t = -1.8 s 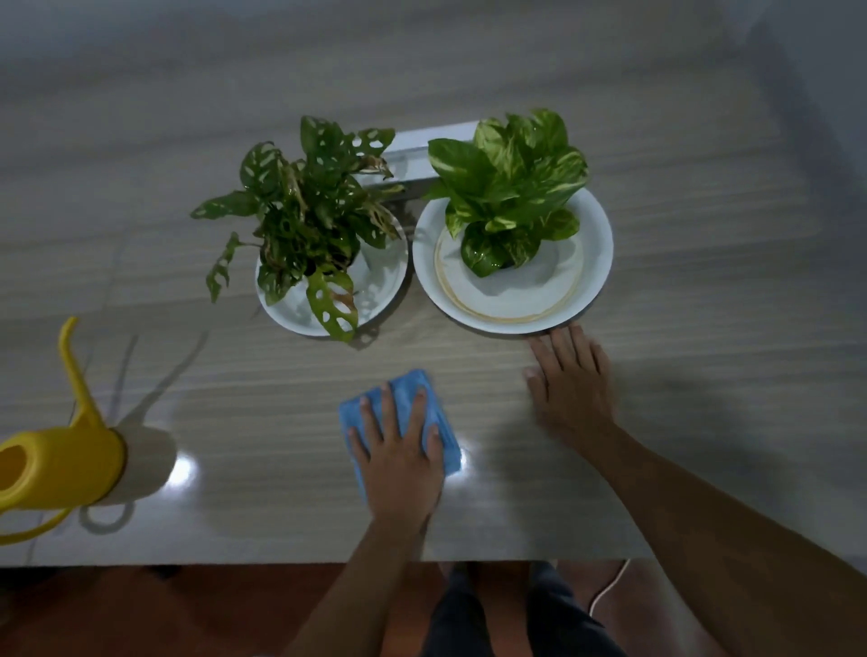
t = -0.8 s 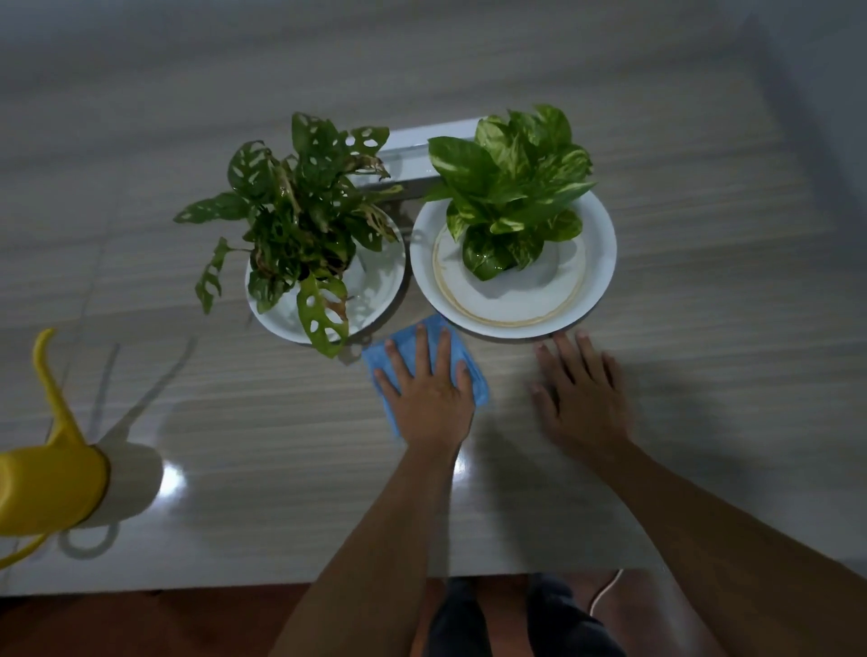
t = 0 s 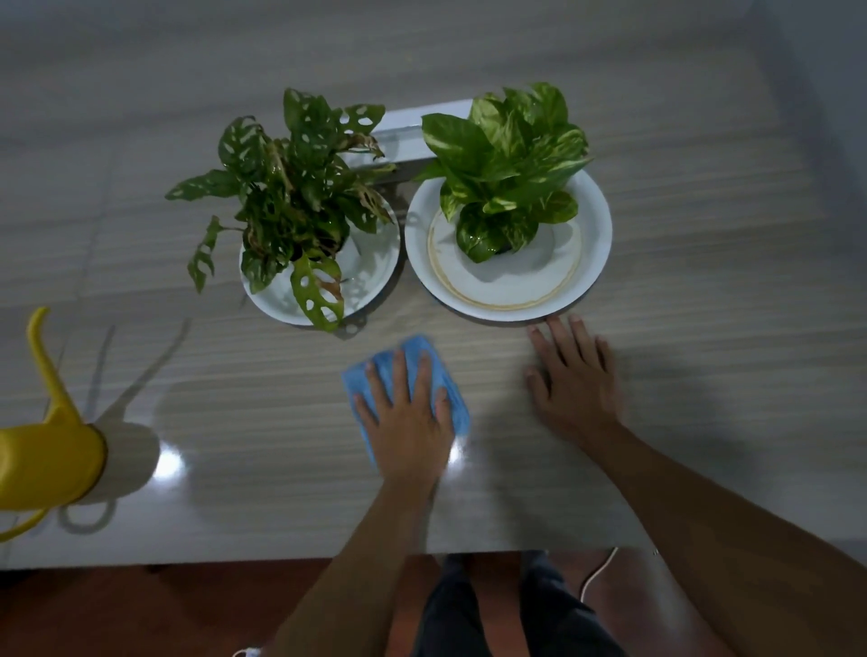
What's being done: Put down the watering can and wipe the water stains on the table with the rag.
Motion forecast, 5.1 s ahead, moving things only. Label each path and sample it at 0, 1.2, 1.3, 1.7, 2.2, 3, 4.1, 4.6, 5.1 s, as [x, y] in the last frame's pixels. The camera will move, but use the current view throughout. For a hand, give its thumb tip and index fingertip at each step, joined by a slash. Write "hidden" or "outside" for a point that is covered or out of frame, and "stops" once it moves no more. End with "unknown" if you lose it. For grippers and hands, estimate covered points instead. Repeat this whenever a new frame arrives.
blue cleaning rag: [406, 401] [480, 397] [414, 409] [458, 383] [448, 390] [413, 337] [530, 386] [577, 389] [650, 355]
left hand: [435, 391]/[412, 355] [504, 399]/[496, 359] [441, 401]/[424, 364] [485, 382]/[474, 344] [474, 390]/[461, 349] [433, 322]/[416, 297] [555, 379]/[535, 340] [602, 382]/[580, 341] [682, 353]/[667, 311]
right hand: [533, 371]/[538, 330] [593, 364]/[596, 326] [595, 362]/[596, 325] [602, 361]/[597, 325] [603, 363]/[598, 326] [600, 363]/[596, 323] [668, 302]/[659, 272] [704, 263]/[692, 238] [719, 220]/[704, 199]

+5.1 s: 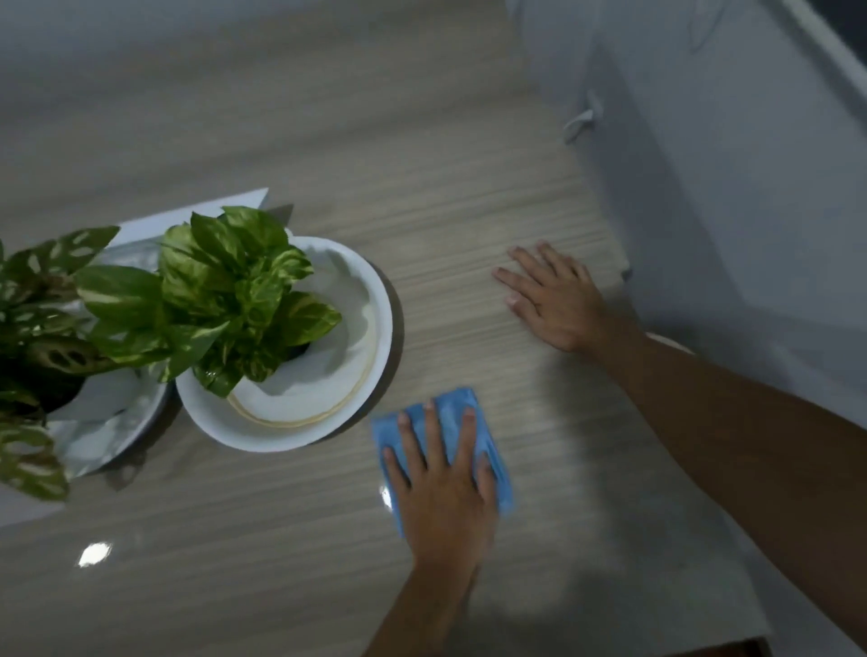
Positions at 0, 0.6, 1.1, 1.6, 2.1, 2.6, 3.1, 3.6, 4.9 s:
blue cleaning rag: [443, 463] [574, 429] [579, 487] [614, 518] [444, 506] [308, 556] [327, 613] [287, 582] [237, 605]
left hand: [479, 455]/[460, 409] [614, 437]/[615, 394] [624, 495]/[620, 445] [650, 530]/[651, 481] [474, 504]/[464, 456] [335, 537]/[313, 495] [361, 603]/[343, 549] [327, 579]/[319, 525] [269, 596]/[257, 544]
right hand: [513, 298]/[503, 272] [529, 257]/[520, 229] [528, 288]/[522, 253] [567, 351]/[558, 311] [568, 377]/[561, 338] [439, 456]/[432, 407] [426, 461]/[430, 417] [366, 494]/[370, 444] [357, 501]/[362, 449]

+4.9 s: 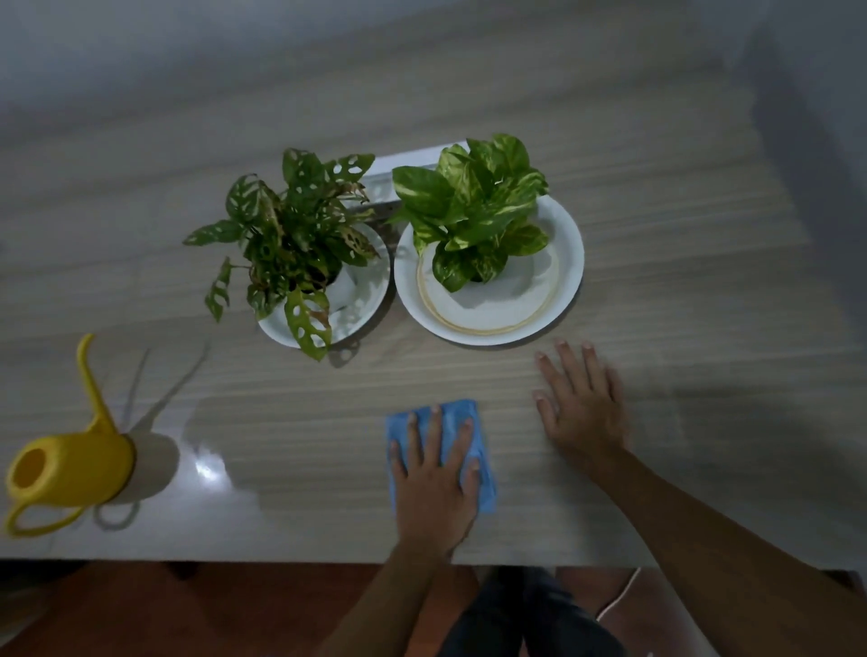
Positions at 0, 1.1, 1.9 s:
blue cleaning rag: [440, 461] [404, 463] [192, 474]
left hand: [466, 459]/[456, 418] [365, 458]/[364, 454] [167, 459]/[160, 447]
right hand: [542, 397]/[545, 359] [417, 450]/[428, 452] [201, 483]/[209, 442]

